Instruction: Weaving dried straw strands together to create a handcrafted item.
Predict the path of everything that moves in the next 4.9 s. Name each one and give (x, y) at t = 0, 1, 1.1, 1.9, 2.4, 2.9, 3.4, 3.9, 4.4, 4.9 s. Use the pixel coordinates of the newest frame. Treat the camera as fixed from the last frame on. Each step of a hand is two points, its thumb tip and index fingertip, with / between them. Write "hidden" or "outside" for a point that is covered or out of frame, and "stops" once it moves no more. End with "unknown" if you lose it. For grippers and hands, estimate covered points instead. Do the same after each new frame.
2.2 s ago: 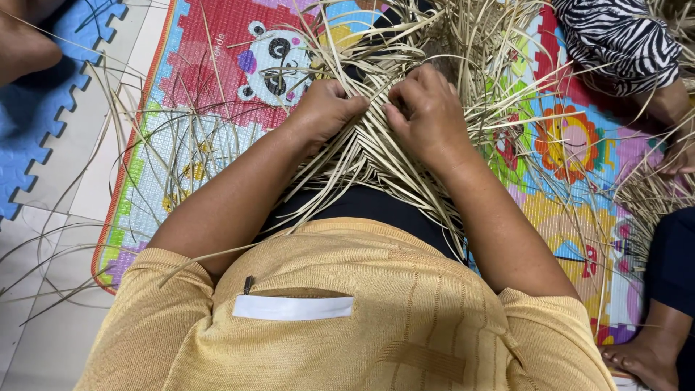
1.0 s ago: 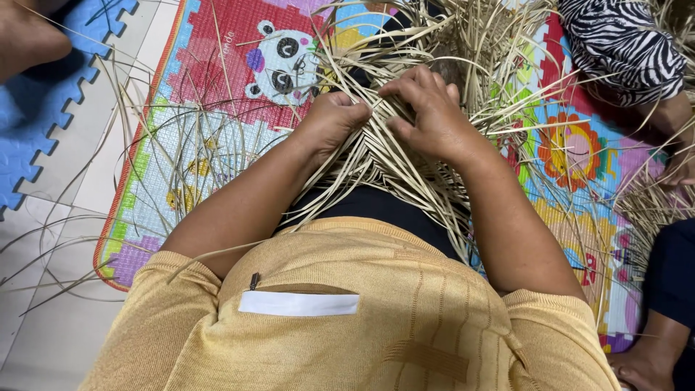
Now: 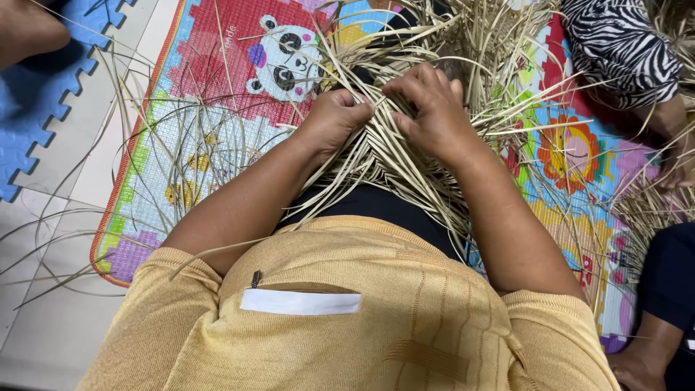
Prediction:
left hand: (375, 105)/(367, 110) (379, 107)/(381, 110) (380, 106)/(382, 106) (384, 104)/(380, 110) (383, 102)/(382, 109) (382, 102)/(382, 102) (385, 96)/(381, 104) (383, 102)/(378, 109) (386, 97)/(378, 110) (364, 121)/(363, 120)
right hand: (392, 121)/(382, 90) (382, 109)/(374, 103) (386, 124)/(379, 111) (378, 110)/(379, 89) (384, 113)/(379, 98) (390, 117)/(384, 98) (393, 118)/(389, 119) (397, 91)/(401, 94) (397, 132)/(393, 125) (386, 127)/(384, 118)

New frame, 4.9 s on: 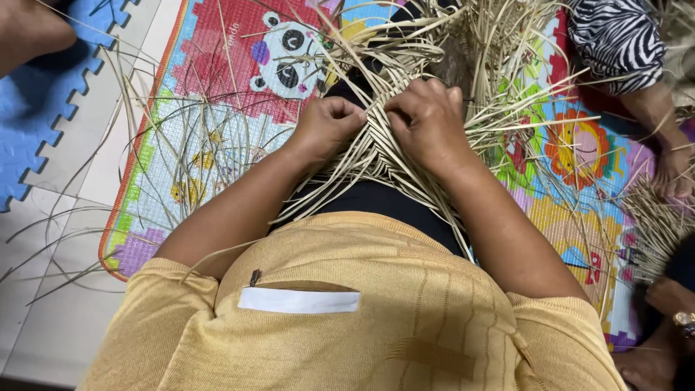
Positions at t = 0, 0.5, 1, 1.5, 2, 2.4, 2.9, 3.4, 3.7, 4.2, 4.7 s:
woven straw piece with loose ends: (379, 133) (379, 132) (379, 136) (379, 136) (382, 133) (381, 132) (387, 127) (390, 124) (385, 121) (382, 121) (396, 121)
left hand: (367, 115)/(366, 115) (369, 110)/(370, 112) (372, 114)/(370, 120) (372, 111)/(369, 119) (379, 106)/(372, 115) (372, 104)/(373, 110) (374, 100)/(371, 105) (407, 74)/(345, 67) (394, 62)/(347, 70) (365, 71)/(357, 92) (416, 138)/(422, 124)
right hand: (389, 121)/(387, 112) (389, 129)/(387, 108) (378, 122)/(371, 110) (378, 131)/(370, 116) (369, 108)/(369, 92) (381, 121)/(383, 115) (395, 91)/(400, 68) (422, 98)/(422, 94) (402, 120)/(415, 94) (398, 131)/(412, 122) (426, 153)/(425, 146)

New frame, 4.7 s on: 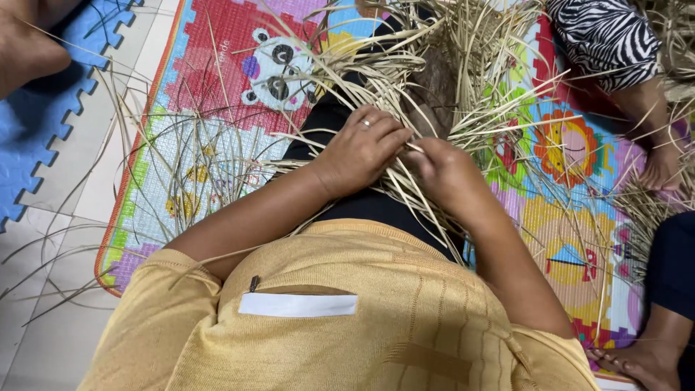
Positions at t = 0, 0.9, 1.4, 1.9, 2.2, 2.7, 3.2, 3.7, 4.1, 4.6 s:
woven straw piece with loose ends: (386, 130) (387, 143) (405, 152) (397, 146) (406, 141) (402, 138) (388, 135) stops
left hand: (405, 147)/(410, 133) (402, 165)/(396, 170) (402, 158)/(399, 162) (398, 172)/(399, 173) (433, 177)/(446, 145) (402, 175)/(402, 175) (230, 143)/(232, 147) (135, 131)/(137, 141) (189, 236)/(177, 241) (196, 200)/(182, 206)
right hand: (416, 161)/(415, 154) (517, 175)/(508, 181) (524, 165)/(515, 162) (654, 160)/(651, 162) (492, 159)/(493, 133) (400, 180)/(395, 145) (492, 128)/(486, 130) (538, 109)/(543, 125) (538, 159)/(536, 159) (487, 221)/(497, 220)

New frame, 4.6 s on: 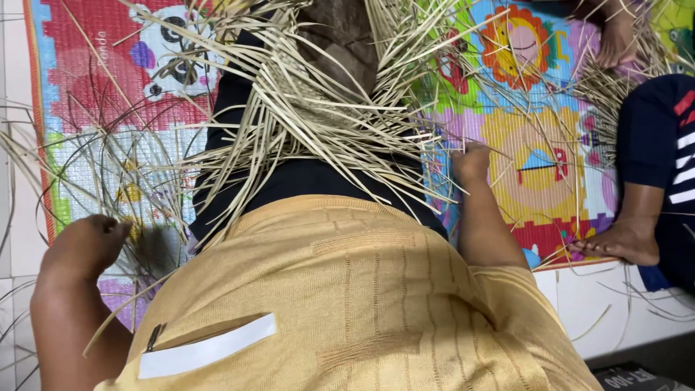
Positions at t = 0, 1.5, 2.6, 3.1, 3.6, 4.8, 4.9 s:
single long straw strand: hidden (350, 134) (307, 95) (310, 108) (53, 98) (307, 170) (308, 184)
left hand: (130, 225)/(120, 234) (348, 155)/(343, 150) (302, 96)/(308, 88) (291, 101)/(295, 98) (109, 104)/(108, 108) outside outside
right hand: (452, 149)/(462, 145) (372, 146)/(357, 136) (310, 125)/(303, 131) (340, 105)/(327, 111) (477, 71)/(466, 74) (628, 118)/(620, 103) (601, 102)/(590, 89)

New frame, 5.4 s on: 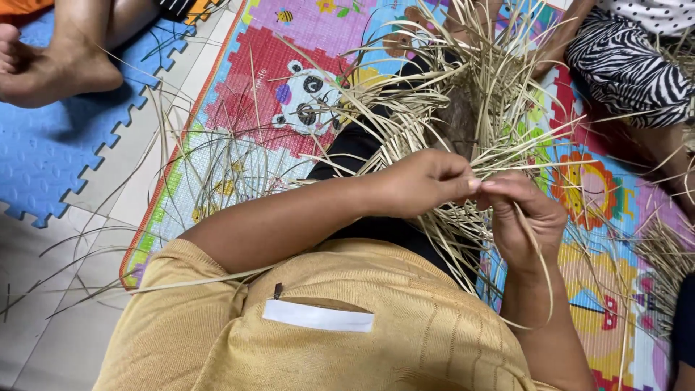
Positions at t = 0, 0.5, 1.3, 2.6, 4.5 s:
single long straw strand: (476, 187) (579, 196) (393, 138) (427, 179) outside
left hand: (478, 184)/(463, 198) (359, 140)/(359, 149) (363, 143)/(357, 154) (416, 201)/(416, 162) (367, 165)/(372, 165)
right hand: (484, 196)/(483, 190) (689, 237)/(687, 246) (425, 143)/(419, 140) (435, 186)/(434, 181) outside

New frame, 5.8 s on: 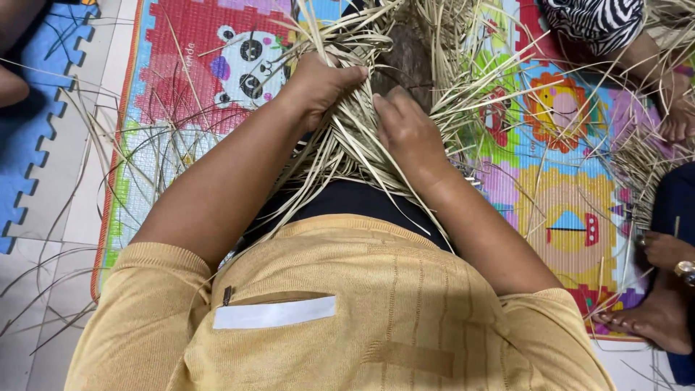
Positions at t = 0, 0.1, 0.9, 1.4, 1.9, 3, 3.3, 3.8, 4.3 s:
left hand: (369, 73)/(354, 71) (368, 73)/(354, 73) (357, 69)/(340, 69) (360, 71)/(335, 85) (360, 73)/(357, 68) (359, 71)/(353, 67) (359, 73)/(341, 72) (359, 76)/(331, 71) (363, 71)/(358, 68)
right hand: (384, 122)/(376, 98) (383, 111)/(376, 98) (377, 59)/(383, 65) (375, 64)/(364, 52) (364, 70)/(370, 77) (297, 192)/(292, 191) (288, 204)/(287, 196) (384, 83)/(367, 64) (354, 63)/(353, 52)

